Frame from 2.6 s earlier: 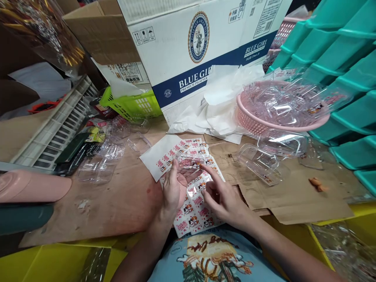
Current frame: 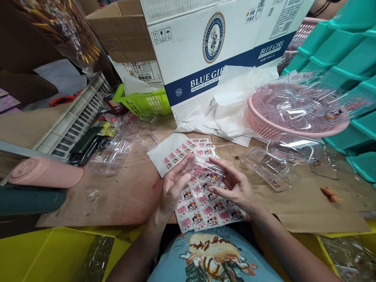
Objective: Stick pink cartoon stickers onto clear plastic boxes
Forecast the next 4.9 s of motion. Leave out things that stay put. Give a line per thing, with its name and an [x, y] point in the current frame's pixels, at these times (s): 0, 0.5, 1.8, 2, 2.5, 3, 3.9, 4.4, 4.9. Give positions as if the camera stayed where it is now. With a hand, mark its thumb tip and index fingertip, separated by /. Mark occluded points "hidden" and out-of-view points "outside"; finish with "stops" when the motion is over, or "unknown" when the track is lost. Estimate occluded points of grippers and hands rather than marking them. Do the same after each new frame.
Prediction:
clear plastic box: [206, 172] [203, 173] [203, 171] [204, 169] [204, 164] [207, 162] [200, 170] [191, 169] [200, 165]
pink cartoon sticker: hidden hidden hidden hidden hidden hidden hidden [259, 142] [200, 159]
left hand: [192, 173]/[191, 155] [190, 175]/[189, 156] [195, 176]/[197, 158] [193, 172]/[189, 158] [191, 168]/[190, 166] [196, 173]/[197, 176] [192, 167]/[196, 161] [191, 172]/[185, 149] [211, 176]/[212, 162]
right hand: [210, 188]/[210, 160] [207, 190]/[208, 161] [210, 179]/[206, 155] [209, 173]/[207, 152] [202, 176]/[213, 150] [209, 159]/[210, 146] [194, 175]/[198, 176] [253, 140]/[255, 151] [206, 170]/[204, 165]

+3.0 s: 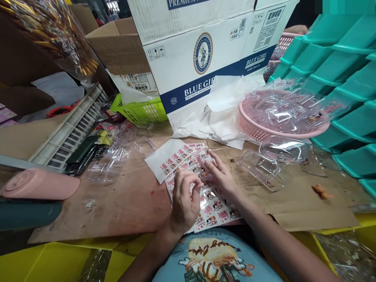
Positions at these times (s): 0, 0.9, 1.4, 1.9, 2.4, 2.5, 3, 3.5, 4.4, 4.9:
clear plastic box: [203, 166] [197, 174] [188, 174] [196, 170] [194, 172] [191, 173] [196, 174] [194, 178] [192, 170] [198, 175]
pink cartoon sticker: hidden hidden [249, 146] [195, 164] [190, 171] [186, 173] [195, 173] [198, 174] [197, 165] [200, 175]
left hand: [192, 178]/[194, 180] [189, 172]/[192, 166] [188, 177]/[182, 154] [207, 180]/[207, 166] [176, 173]/[203, 164] [172, 171]/[196, 162] [180, 166]/[206, 168] [170, 165]/[202, 164] [185, 166]/[190, 162] [202, 180]/[202, 173]
right hand: [205, 163]/[206, 151] [190, 179]/[195, 181] [244, 144]/[246, 154] [201, 173]/[199, 169] [192, 189]/[193, 193] [196, 186]/[195, 190] [190, 192]/[189, 193] [210, 172]/[205, 171] [200, 169]/[203, 139] [222, 198]/[208, 170]

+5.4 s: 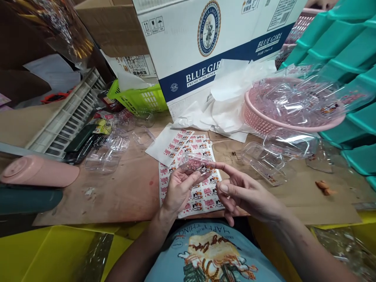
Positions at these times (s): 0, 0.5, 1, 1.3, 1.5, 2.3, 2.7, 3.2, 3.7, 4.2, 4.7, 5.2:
clear plastic box: [196, 167] [196, 166] [197, 166] [197, 166] [197, 166] [196, 167] [196, 167] [196, 168] [196, 165] [246, 173] [356, 185] [358, 187]
left hand: [201, 173]/[202, 164] [201, 172]/[201, 164] [201, 173]/[200, 164] [200, 174]/[200, 164] [201, 173]/[200, 164] [201, 173]/[200, 164] [201, 173]/[200, 165] [196, 168]/[196, 167] [195, 165]/[195, 165] [205, 161]/[228, 173] [188, 162]/[184, 145] [172, 154]/[170, 147]
right hand: [219, 186]/[207, 162] [217, 185]/[204, 162] [216, 184]/[204, 162] [215, 184]/[203, 164] [212, 184]/[203, 163] [207, 187]/[204, 163] [207, 184]/[203, 165] [206, 185]/[203, 164] [213, 184]/[206, 162] [259, 180]/[268, 154] [315, 171]/[370, 156] [262, 161]/[265, 146]

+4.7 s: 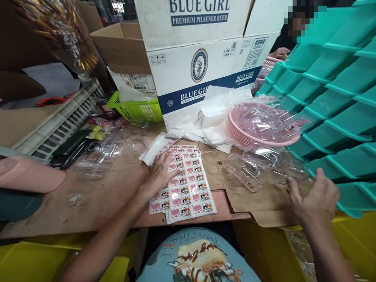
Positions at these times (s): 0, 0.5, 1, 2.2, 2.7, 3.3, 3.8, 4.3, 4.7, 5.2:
clear plastic box: [137, 146] [137, 146] [137, 146] [137, 146] [137, 146] [152, 139] [177, 147] [181, 165] [186, 167] [187, 167]
partly used sticker sheet: [157, 149] [162, 148] [192, 167] [145, 177] [121, 176] [183, 167] [183, 158] stops
full pink sticker sheets: [185, 183] [179, 189] [179, 185] stops
pink cartoon sticker: hidden hidden hidden [206, 142] [215, 140] [185, 152] [201, 120] [193, 151] [188, 167] [187, 168]
left hand: [178, 168]/[176, 153] [164, 161]/[163, 154] [198, 193]/[200, 170] [180, 163]/[184, 150] [167, 171]/[160, 151] [161, 150]/[161, 142] [162, 140]/[171, 149] [180, 167]/[181, 159] [188, 173]/[188, 166] [189, 174]/[188, 166]
right hand: [281, 178]/[314, 165] [240, 168]/[241, 155] [199, 159]/[197, 160] [209, 145]/[209, 151] [224, 142]/[224, 143] [184, 173]/[184, 153] [184, 169]/[205, 136] [209, 177]/[202, 154] [211, 189]/[197, 171] [207, 187]/[195, 172]

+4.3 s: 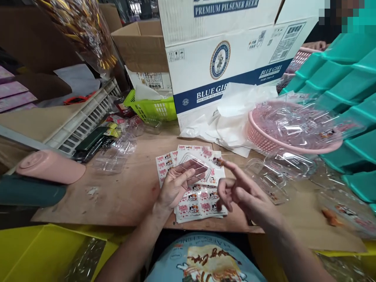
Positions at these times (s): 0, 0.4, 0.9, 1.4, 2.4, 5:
partly used sticker sheet: [200, 163] [200, 163] [200, 163] [200, 163] [200, 163] [234, 162]
pink cartoon sticker: [211, 156] [204, 172] [203, 173] [203, 173] [203, 173] hidden
left hand: [196, 172]/[197, 163] [204, 179]/[204, 171] [205, 179]/[203, 171] [204, 180]/[203, 172] [199, 170]/[202, 171] [228, 183]/[243, 170]
right hand: [230, 187]/[220, 159] [231, 200]/[213, 178] [226, 198]/[211, 178] [224, 194]/[211, 178] [212, 192]/[207, 176] [286, 192]/[275, 173]

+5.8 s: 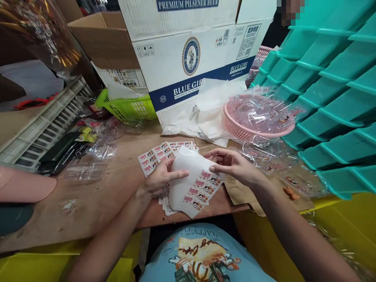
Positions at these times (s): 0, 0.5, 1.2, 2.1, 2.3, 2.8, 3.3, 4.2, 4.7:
clear plastic box: [133, 128] [133, 128] [133, 128] [133, 128] [133, 128] [127, 125] [151, 135] [178, 157] [187, 165]
partly used sticker sheet: [194, 182] [187, 177] [193, 181] [182, 179] stops
pink cartoon sticker: hidden hidden hidden [194, 155] [205, 147] [179, 135] [189, 114] [201, 120] [189, 165]
left hand: [191, 172]/[192, 163] [185, 164]/[183, 158] [192, 169]/[190, 165] [196, 176]/[199, 157] [179, 168]/[173, 144] [135, 132]/[136, 119] [156, 138]/[148, 131] [175, 157]/[180, 154] [188, 172]/[188, 167]
right hand: [209, 167]/[204, 156] [189, 165]/[187, 161] [196, 161]/[194, 166] [202, 151]/[199, 152] [212, 146]/[211, 145] [184, 174]/[188, 144] [174, 168]/[189, 132] [201, 153]/[204, 130] [224, 173]/[199, 167]

